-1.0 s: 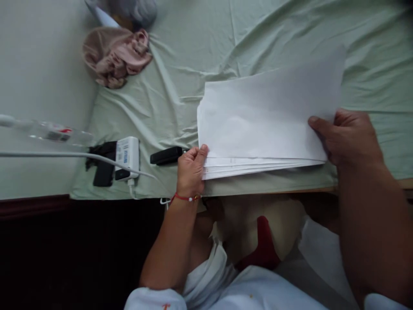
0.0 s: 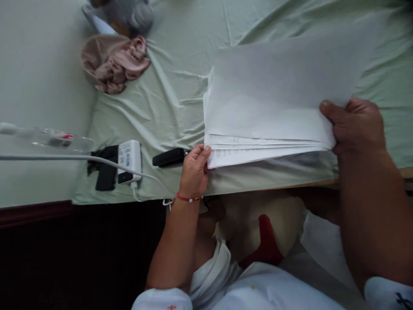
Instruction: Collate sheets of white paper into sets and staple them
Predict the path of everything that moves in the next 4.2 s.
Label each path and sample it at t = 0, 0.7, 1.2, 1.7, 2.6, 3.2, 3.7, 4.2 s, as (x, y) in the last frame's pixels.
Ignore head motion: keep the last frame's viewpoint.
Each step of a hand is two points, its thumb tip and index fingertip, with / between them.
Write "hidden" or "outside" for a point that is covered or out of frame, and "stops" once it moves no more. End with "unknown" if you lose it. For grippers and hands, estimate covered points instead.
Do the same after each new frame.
stack of white paper sheets: (277, 96) (278, 118) (280, 120) (284, 121) (277, 105) (270, 118) (271, 95) (273, 113)
left hand: (215, 145)/(212, 148) (223, 158)/(220, 153) (221, 161)/(218, 151) (220, 162)/(221, 152) (202, 133)/(206, 140) (218, 152)/(208, 142) (219, 145)/(205, 127) (218, 152)/(210, 151)
right hand: (313, 104)/(322, 102) (320, 119)/(325, 119) (324, 123)/(327, 116) (329, 127)/(329, 116) (313, 121)/(321, 111) (300, 132)/(315, 117) (297, 125)/(313, 103) (293, 133)/(306, 117)

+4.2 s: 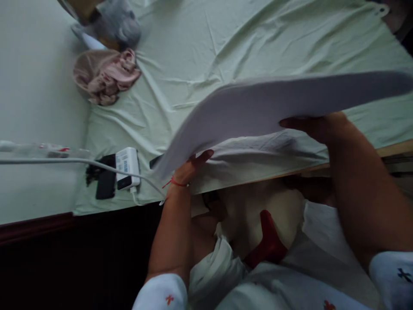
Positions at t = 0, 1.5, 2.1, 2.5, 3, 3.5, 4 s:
stack of white paper sheets: (258, 108) (246, 83) (242, 89) (238, 93) (238, 102) (246, 94) (229, 110)
black stapler: (156, 162) (156, 162) (156, 162) (156, 162) (156, 162) (156, 162) (171, 157)
left hand: (211, 149)/(204, 150) (222, 155)/(213, 152) (224, 154)/(212, 155) (221, 152)/(213, 160) (210, 156)/(201, 166) (159, 156)/(167, 158) (166, 153)/(167, 147)
right hand: (279, 125)/(290, 109) (285, 97)/(294, 97) (283, 94)/(292, 96) (274, 120)/(280, 111) (269, 127)/(280, 125) (271, 121)/(284, 117) (257, 129)/(263, 127)

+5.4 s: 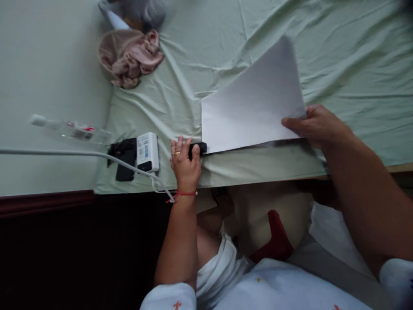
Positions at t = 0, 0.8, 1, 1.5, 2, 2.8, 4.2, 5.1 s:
stack of white paper sheets: (257, 107) (299, 91) (299, 100) (299, 88) (306, 85) (307, 77) (297, 85) (297, 74)
left hand: (197, 146)/(194, 139) (217, 136)/(223, 135) (242, 136)/(239, 143) (241, 130)/(234, 139) (236, 126)/(228, 143) (233, 118)/(233, 139) (234, 123)/(228, 128) (232, 127)/(220, 115)
right hand: (281, 123)/(283, 125) (328, 122)/(339, 114) (331, 124)/(337, 120) (331, 99)/(348, 98) (333, 101)/(352, 98) (328, 94)/(354, 96) (330, 101)/(340, 99) (333, 113)/(354, 84)

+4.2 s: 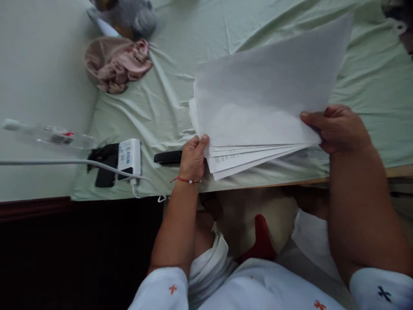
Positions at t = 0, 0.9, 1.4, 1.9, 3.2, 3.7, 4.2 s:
stack of white paper sheets: (266, 102) (264, 93) (261, 92) (263, 107) (263, 101) (248, 95) (270, 95)
left hand: (211, 133)/(209, 137) (208, 138)/(200, 125) (212, 146)/(199, 134) (214, 145)/(198, 129) (219, 141)/(207, 130) (217, 139)/(209, 131) (215, 144)/(208, 137)
right hand: (295, 117)/(304, 115) (297, 127)/(313, 103) (299, 129)/(313, 104) (290, 132)/(303, 110) (283, 136)/(289, 117) (292, 120)/(296, 120) (290, 126)/(300, 117)

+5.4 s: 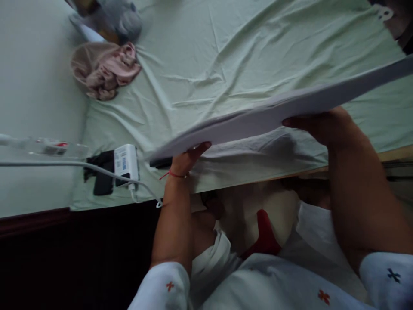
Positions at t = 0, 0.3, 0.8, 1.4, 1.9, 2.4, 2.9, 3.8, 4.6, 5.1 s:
stack of white paper sheets: (258, 121) (259, 115) (251, 95) (252, 91) (252, 89) (253, 88) (249, 97) (244, 112) (246, 110) (238, 112)
left hand: (212, 143)/(205, 142) (211, 148)/(202, 148) (206, 137)/(205, 129) (220, 145)/(214, 145) (226, 154)/(221, 151) (224, 150)/(215, 155) (223, 160)/(215, 163) (212, 158)/(208, 182) (209, 160)/(203, 169) (189, 166)/(188, 173)
right hand: (279, 125)/(291, 115) (279, 128)/(290, 116) (283, 115)/(290, 115) (284, 107)/(288, 108) (294, 92)/(292, 99) (297, 89)/(297, 97) (287, 95)/(294, 101) (278, 126)/(285, 124) (272, 124)/(281, 124) (264, 125)/(271, 124)

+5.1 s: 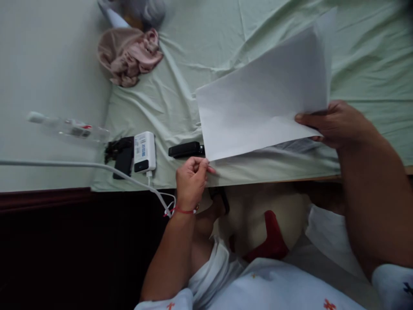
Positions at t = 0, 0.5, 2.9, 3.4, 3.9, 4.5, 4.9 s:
stack of white paper sheets: (268, 103) (260, 107) (262, 106) (291, 97) (287, 109) (281, 125) (293, 106)
left hand: (209, 158)/(207, 165) (184, 156)/(184, 144) unknown
right hand: (293, 121)/(303, 119) (284, 124)/(291, 125) (287, 123)/(294, 126) (313, 118)/(319, 121) unknown

